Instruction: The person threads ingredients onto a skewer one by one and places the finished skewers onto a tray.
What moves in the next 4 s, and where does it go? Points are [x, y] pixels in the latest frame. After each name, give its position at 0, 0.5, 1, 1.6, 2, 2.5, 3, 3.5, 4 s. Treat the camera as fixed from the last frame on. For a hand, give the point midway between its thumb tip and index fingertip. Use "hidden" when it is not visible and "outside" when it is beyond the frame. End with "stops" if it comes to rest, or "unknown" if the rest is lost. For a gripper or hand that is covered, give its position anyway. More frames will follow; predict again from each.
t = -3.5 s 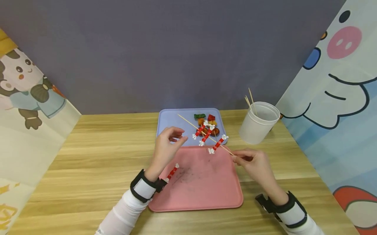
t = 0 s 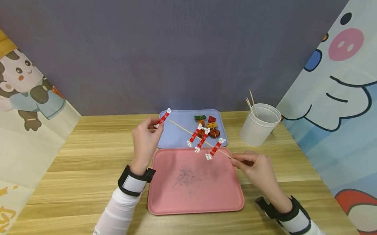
wooden skewer with red-and-white pieces: [201, 139] [201, 138] [201, 139] [201, 138] [202, 138] [202, 138] [202, 140] [195, 134] [192, 128]
red-and-white toy crab stick: [194, 135] [195, 134] [195, 134] [195, 134] [195, 134] [195, 134] [196, 135] [192, 128] [190, 122]
red-and-white toy crab stick: [163, 118] [166, 117] [167, 117] [168, 117] [176, 121] [186, 126] [188, 128] [188, 120] [189, 116]
left hand: [163, 122] [165, 120] [166, 121] [167, 122] [175, 126] [184, 131] [187, 132] [174, 121] [149, 130]
right hand: [234, 161] [234, 160] [235, 160] [234, 160] [234, 160] [233, 161] [229, 165] [207, 161] [196, 150]

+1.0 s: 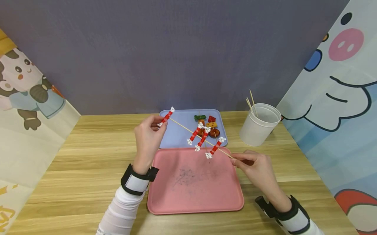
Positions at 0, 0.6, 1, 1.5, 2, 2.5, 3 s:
wooden skewer with red-and-white pieces: [201, 138] [201, 138] [201, 138] [202, 138] [202, 140] [195, 134] [192, 128]
red-and-white toy crab stick: [195, 134] [195, 134] [195, 134] [195, 134] [196, 135] [191, 127] [190, 121]
red-and-white toy crab stick: [167, 117] [168, 117] [176, 121] [185, 126] [188, 127] [188, 120] [189, 115]
left hand: [166, 121] [167, 122] [175, 126] [184, 130] [187, 131] [174, 120] [149, 130]
right hand: [234, 160] [234, 160] [234, 160] [233, 161] [229, 165] [207, 160] [196, 150]

